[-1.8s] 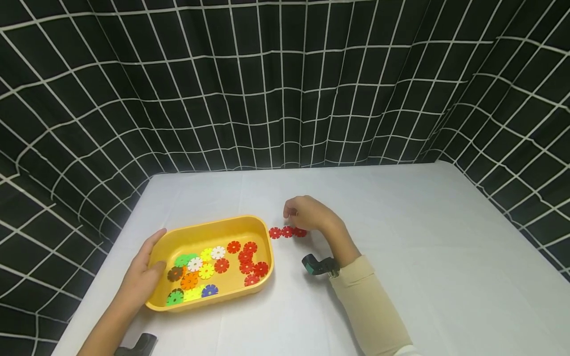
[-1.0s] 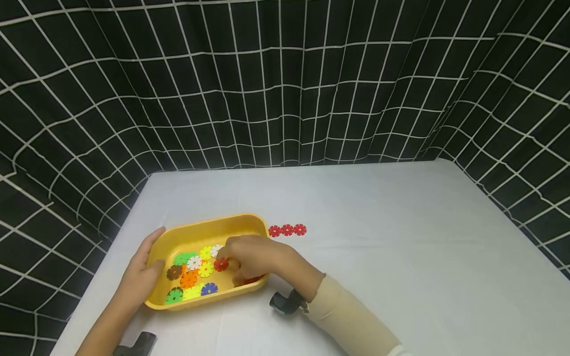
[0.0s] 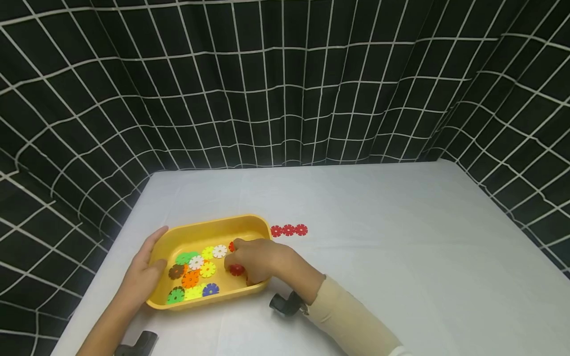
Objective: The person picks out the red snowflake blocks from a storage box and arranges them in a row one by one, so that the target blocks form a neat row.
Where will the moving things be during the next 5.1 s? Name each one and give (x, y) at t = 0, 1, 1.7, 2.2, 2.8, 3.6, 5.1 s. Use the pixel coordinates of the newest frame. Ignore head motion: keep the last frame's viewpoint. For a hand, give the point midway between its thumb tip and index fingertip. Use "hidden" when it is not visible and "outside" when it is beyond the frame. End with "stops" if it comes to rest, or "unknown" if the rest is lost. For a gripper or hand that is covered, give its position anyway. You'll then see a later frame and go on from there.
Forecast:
red snowflake block: hidden hidden hidden hidden hidden (244, 259) (252, 243)
right hand: (244, 278) (249, 272) (247, 272) (247, 273) (243, 272) (245, 254) (255, 234)

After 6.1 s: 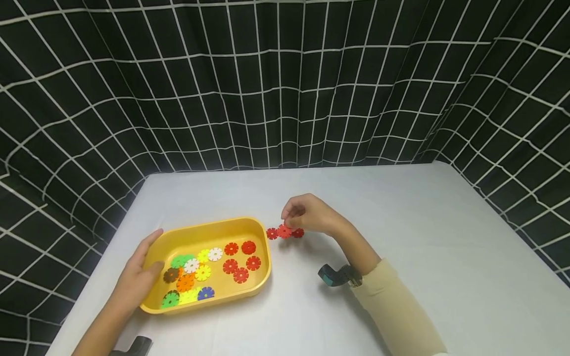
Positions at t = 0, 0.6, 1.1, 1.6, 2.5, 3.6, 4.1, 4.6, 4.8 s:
red snowflake block: (284, 231) (300, 234) (312, 232) stops
red snowflake block: (240, 275) (240, 275) (240, 275) (240, 275) (240, 275) hidden hidden (229, 269) (228, 268)
right hand: (290, 223) (307, 226) (317, 224) (311, 232) (242, 272) (242, 275) (243, 275) (234, 268) (232, 267)

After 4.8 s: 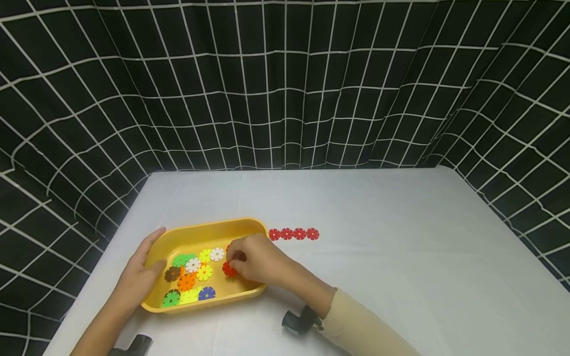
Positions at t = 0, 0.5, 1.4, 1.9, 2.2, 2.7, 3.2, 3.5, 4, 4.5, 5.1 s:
red snowflake block: (230, 268) (234, 261) (263, 250) (275, 243) (286, 235) (301, 226) (310, 225) (316, 228) (325, 232) stops
right hand: (234, 267) (242, 259) (272, 249) (284, 240) (296, 232) (311, 222) (320, 222) (325, 223) (333, 226) stops

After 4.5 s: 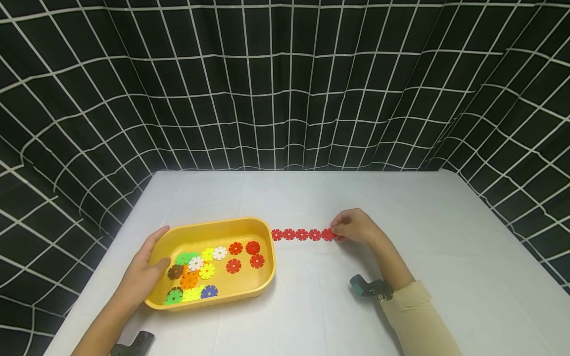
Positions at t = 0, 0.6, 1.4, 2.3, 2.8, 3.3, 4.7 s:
red snowflake block: (253, 247) (253, 247) (253, 247) hidden hidden hidden (240, 250)
right hand: (337, 229) (336, 227) (288, 240) (252, 263) (248, 262) (245, 256) (247, 248)

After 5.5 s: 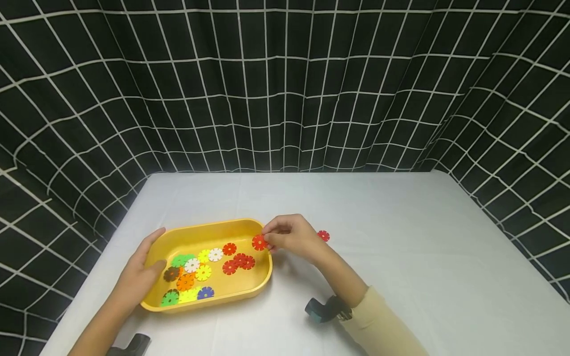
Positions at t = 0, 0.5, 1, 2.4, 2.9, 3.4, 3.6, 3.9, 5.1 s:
red snowflake block: (259, 242) (276, 236) (307, 228) (336, 235) stops
right hand: (268, 238) (285, 232) (316, 223) (344, 231) (320, 227) (255, 259) (245, 267) (241, 268) (237, 262)

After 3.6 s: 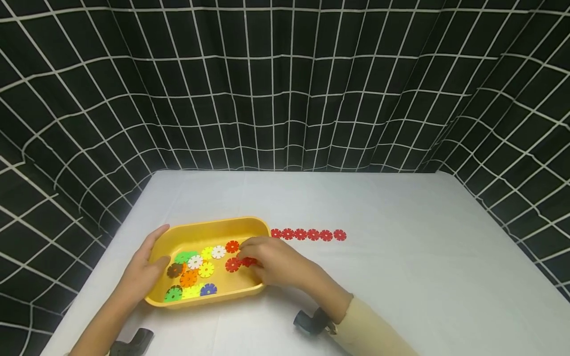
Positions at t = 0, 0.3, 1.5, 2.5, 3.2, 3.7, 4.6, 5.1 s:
red snowflake block: (243, 260) (242, 260) (236, 261) (240, 252) (247, 246) (255, 239) (298, 222) (334, 225)
right hand: (248, 265) (244, 266) (240, 260) (245, 252) (252, 243) (262, 235) (304, 218) (340, 219)

